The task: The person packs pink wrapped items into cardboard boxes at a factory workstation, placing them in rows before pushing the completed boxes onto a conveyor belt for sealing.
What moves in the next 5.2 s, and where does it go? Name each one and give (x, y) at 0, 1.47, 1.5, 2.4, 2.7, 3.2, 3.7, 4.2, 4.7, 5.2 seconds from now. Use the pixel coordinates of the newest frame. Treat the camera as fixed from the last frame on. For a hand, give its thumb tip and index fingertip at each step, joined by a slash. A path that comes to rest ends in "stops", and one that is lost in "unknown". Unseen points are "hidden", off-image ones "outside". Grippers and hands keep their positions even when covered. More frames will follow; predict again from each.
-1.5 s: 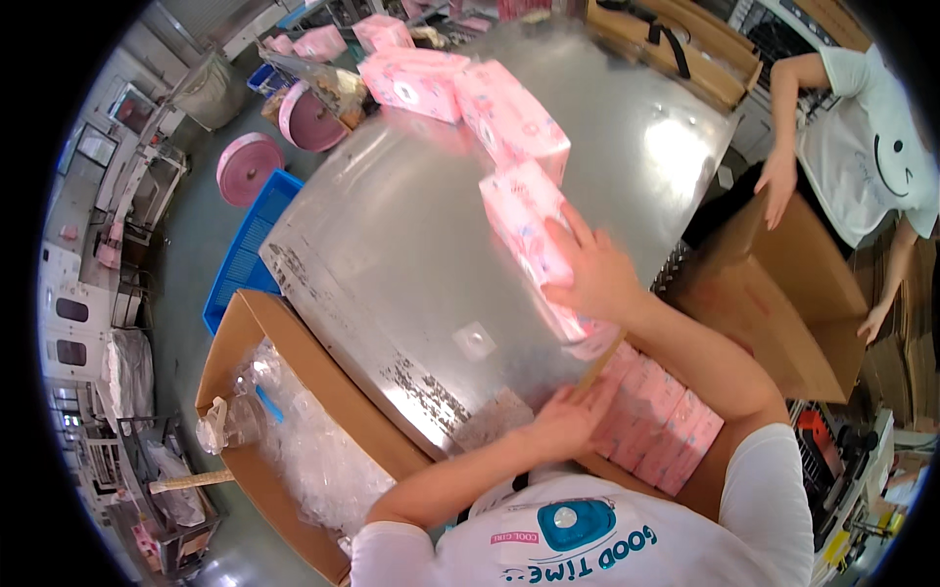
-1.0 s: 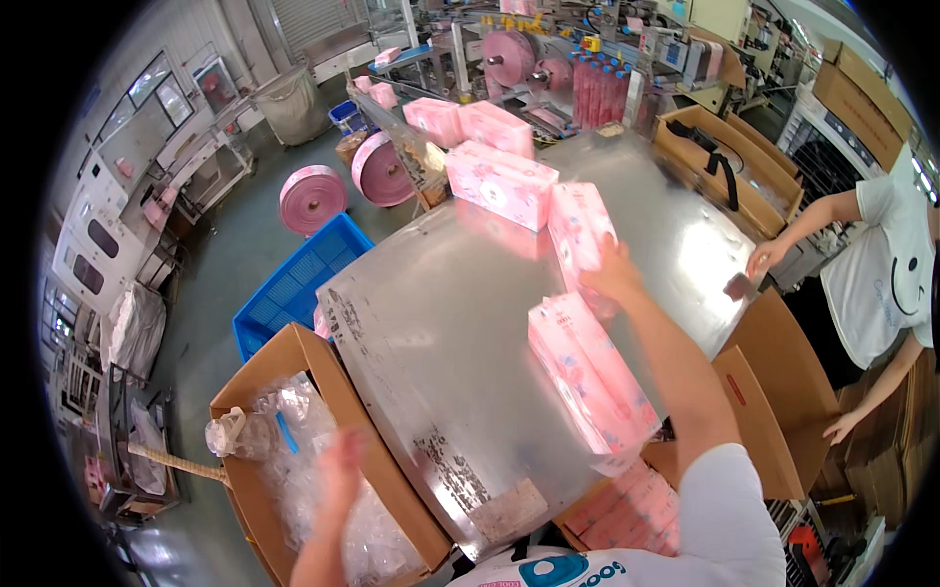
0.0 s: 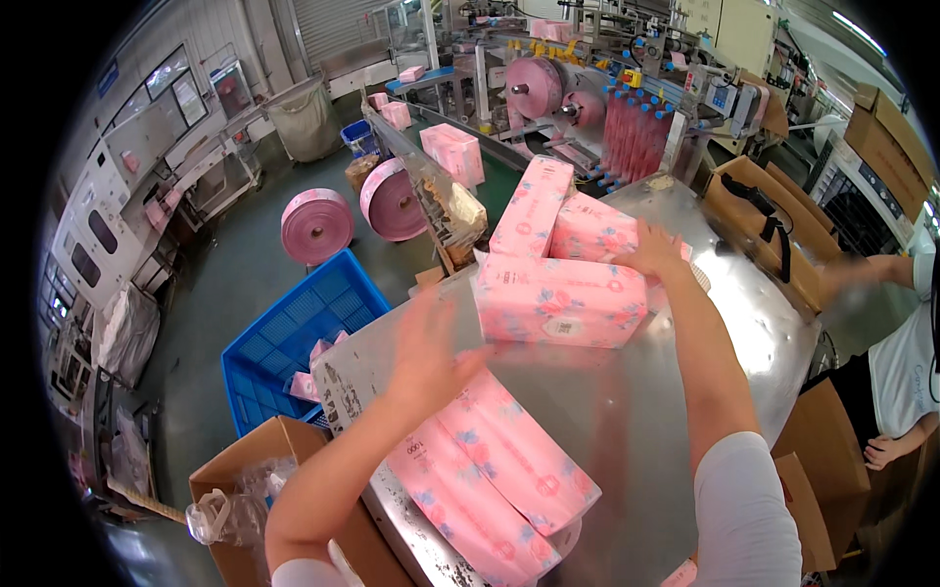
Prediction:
pink tissue pack: (458, 506) (399, 531) (400, 517) outside outside outside outside hidden hidden hidden
pink tissue pack: (517, 445) (464, 490) (465, 486) outside outside outside outside outside hidden hidden
pink tissue pack: (561, 301) (544, 547) (546, 541) outside hidden hidden hidden hidden hidden hidden
pink tissue pack: (602, 235) (619, 542) (621, 535) outside outside hidden hidden hidden hidden hidden
pink tissue pack: (532, 208) (676, 499) (680, 494) hidden outside outside outside hidden hidden hidden
left hand: (484, 357)/(449, 296) (403, 507)/(393, 491) (401, 499)/(398, 491) outside outside/(689, 575) outside/(695, 568) outside outside outside outside/(763, 584)
right hand: (611, 263)/(641, 218) (654, 468)/(679, 436) (659, 459)/(675, 438) outside outside outside unknown

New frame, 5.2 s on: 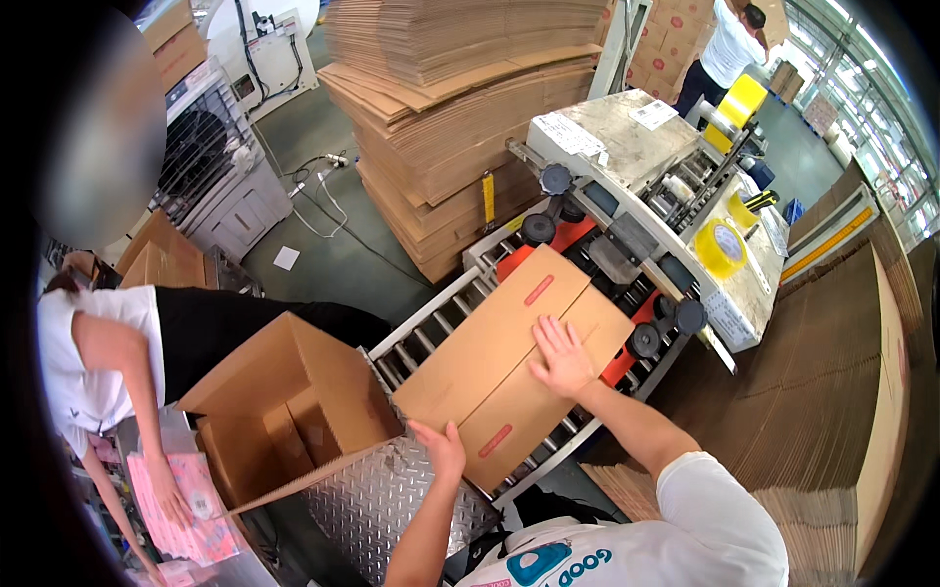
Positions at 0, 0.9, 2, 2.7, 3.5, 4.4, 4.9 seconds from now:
cardboard box: (511, 367) (619, 325) (619, 325) hidden hidden hidden hidden
cardboard box: hidden (914, 434) outside outside (421, 568) (383, 532) (410, 584)
left hand: (450, 428)/(406, 426) (486, 470)/(475, 458) outside outside outside (289, 582)/(282, 570) outside
right hand: (530, 367)/(534, 331) (838, 477)/(851, 467) unknown

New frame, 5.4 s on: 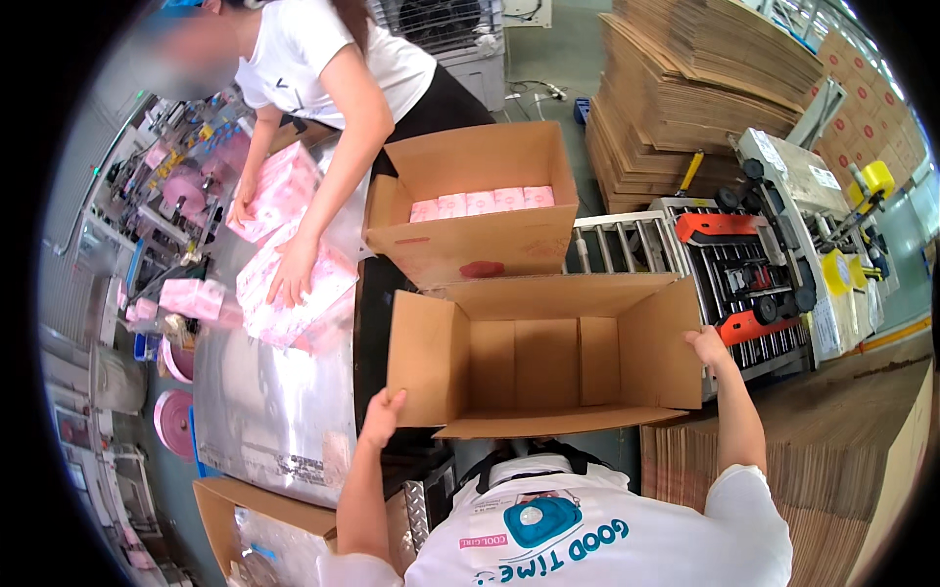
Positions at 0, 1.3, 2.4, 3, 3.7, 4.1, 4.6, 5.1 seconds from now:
cardboard box: (543, 357) (458, 375) (458, 375) (458, 375) (401, 369) (321, 365) stops
pink tissue pack: hidden (233, 314) (233, 314) (233, 314) (233, 314) (255, 314) (221, 415) (218, 415)
pink tissue pack: hidden hidden (195, 293) (195, 293) (195, 293) (217, 303) (216, 450) (217, 449)
pink tissue pack: hidden hidden hidden (157, 296) (157, 296) (157, 296) (157, 296) (202, 391)
left hand: (404, 393)/(411, 390) outside/(300, 573) (284, 551)/(294, 555) outside (206, 333)/(192, 325) (217, 289)/(214, 291) (235, 438)/(228, 445) (234, 434)/(226, 443)
right hand: (683, 338)/(683, 338) (306, 538)/(290, 527) (268, 541)/(273, 538) (548, 371)/(553, 367) (377, 388)/(383, 380) (268, 325)/(253, 285) (211, 351)/(189, 327) (237, 396)/(230, 374)

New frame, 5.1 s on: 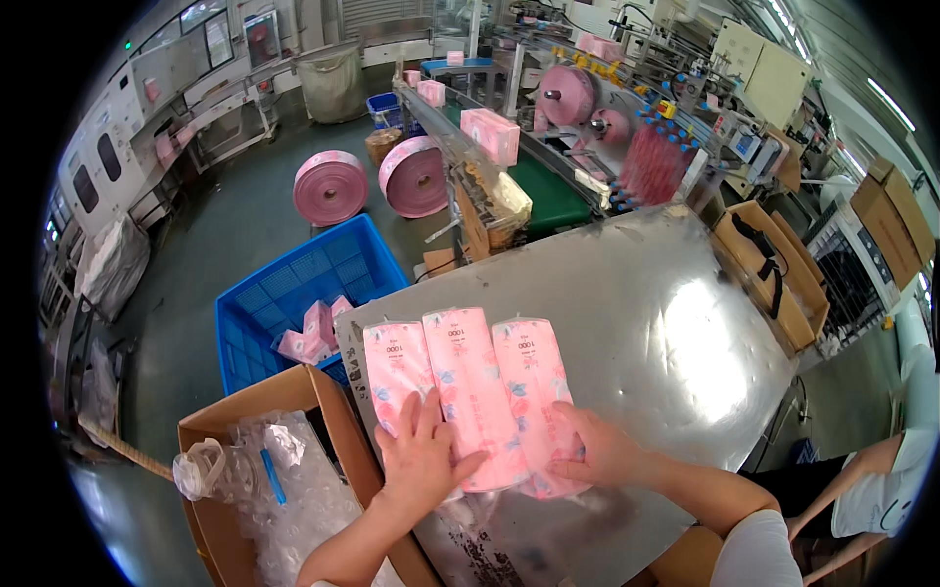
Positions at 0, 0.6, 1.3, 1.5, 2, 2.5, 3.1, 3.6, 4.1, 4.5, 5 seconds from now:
pink tissue pack: (473, 396) (487, 410) (481, 413) (473, 417) (475, 421) (504, 417) outside outside (648, 579) (605, 586) outside
pink tissue pack: (402, 399) (418, 400) (412, 407) (405, 421) (407, 420) (431, 403) (653, 574) (651, 572) (633, 564) (592, 566) outside
pink tissue pack: (539, 404) (553, 403) (544, 407) (538, 411) (541, 417) (558, 424) outside outside stops
pink tissue pack: (489, 135) (561, 218) (605, 409) (602, 411) (609, 412) (642, 442) outside outside outside outside outside
pink tissue pack: (430, 92) (430, 92) (430, 92) (430, 92) (618, 263) (707, 454) outside outside outside outside outside
left hand: (479, 463)/(444, 440) (484, 481)/(447, 454) (474, 478)/(449, 436) (410, 441)/(375, 391) (413, 424)/(408, 412) (444, 380)/(451, 390) outside outside (639, 584)/(651, 560) (634, 558)/(633, 548) outside/(677, 580)
right hand: (558, 461)/(558, 403) (583, 249)/(592, 212) (589, 453)/(618, 390) (606, 433)/(620, 382) (618, 294)/(645, 260) (689, 431)/(667, 437) outside outside outside outside (648, 581)/(658, 576)

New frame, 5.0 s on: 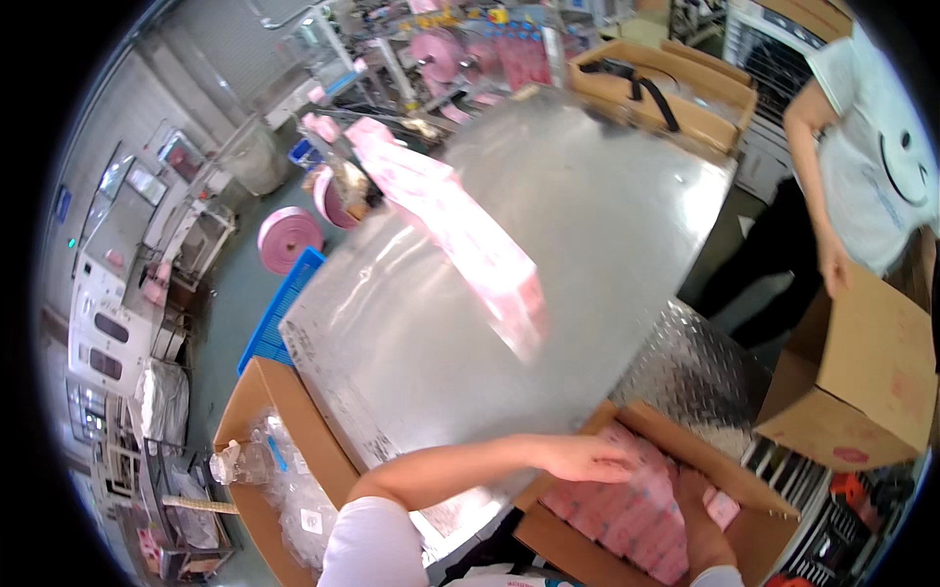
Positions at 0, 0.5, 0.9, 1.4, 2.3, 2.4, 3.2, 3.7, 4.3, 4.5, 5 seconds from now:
cardboard box: (654, 506) (654, 506) (654, 506) (654, 506) (654, 506) (654, 506) (654, 506) (654, 506) (654, 506) (654, 506) (674, 536)
pink tissue pack: (492, 267) (492, 267) (442, 289) (358, 363) (332, 374) (335, 373) (384, 361) (564, 420) (639, 506) (640, 502) (633, 506)
pink tissue pack: (426, 191) (416, 177) (351, 342) (319, 388) (294, 384) (302, 388) (339, 369) (454, 378) (603, 479) stops
pink tissue pack: (374, 144) (374, 144) (374, 144) (442, 193) (361, 343) (361, 343) (425, 335) (657, 441) (673, 529) (672, 525) (664, 526)
pink tissue pack: hidden (322, 139) (322, 139) (322, 139) (418, 322) (426, 321) (465, 311) (738, 464) (701, 549) (695, 545) (691, 544)
pink tissue pack: hidden hidden (226, 164) (226, 164) (226, 164) (226, 164) (377, 280) outside outside (739, 581) outside
left hand: (627, 473)/(632, 464) (455, 167)/(446, 164) (382, 352)/(371, 325) (363, 253)/(342, 219) (353, 409)/(322, 363) (332, 407)/(296, 370) (332, 363)/(354, 370) (450, 430)/(468, 393) (593, 491)/(610, 455) (627, 496)/(663, 455) (555, 514)/(560, 498)
right hand: (667, 469)/(684, 460) (573, 463)/(570, 440) (461, 326)/(463, 265) (473, 188)/(472, 140) (426, 314)/(440, 253) (421, 287)/(429, 228) (515, 280)/(532, 291) (790, 516)/(798, 460) (722, 575)/(752, 560) (692, 532)/(743, 509) (742, 581)/(755, 581)

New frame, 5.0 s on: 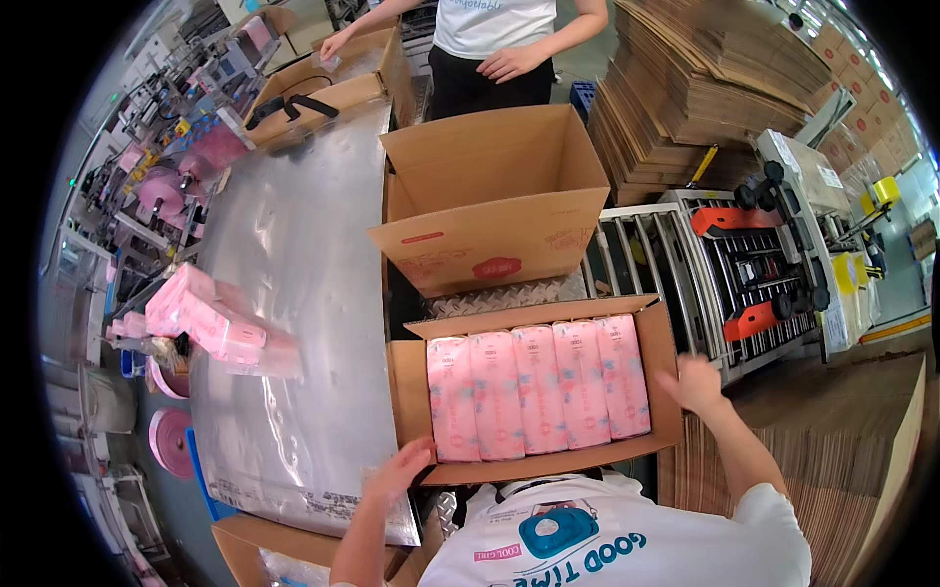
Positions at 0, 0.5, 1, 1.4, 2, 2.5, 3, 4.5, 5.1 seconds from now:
cardboard box: (535, 390) (574, 397) (572, 405) (618, 372) (738, 259) (787, 255) (859, 288) hidden hidden
cardboard box: hidden hidden hidden (899, 467) (899, 467) (899, 467) (899, 467) (576, 342) (464, 393)
left hand: (437, 448)/(440, 435) (489, 428)/(457, 398) (564, 396)/(556, 382) (512, 366)/(492, 348) (618, 305)/(591, 286) (674, 259)/(654, 254) (623, 332)/(614, 337) (528, 385)/(527, 359) (581, 432)/(557, 428)
right hand: (664, 370)/(681, 360) (676, 371)/(687, 368) (665, 399)/(666, 353) (676, 387)/(694, 391) (697, 291)/(710, 267) (753, 264)/(757, 255) (876, 459)/(890, 438) (715, 294)/(722, 274) (497, 438)/(490, 418)

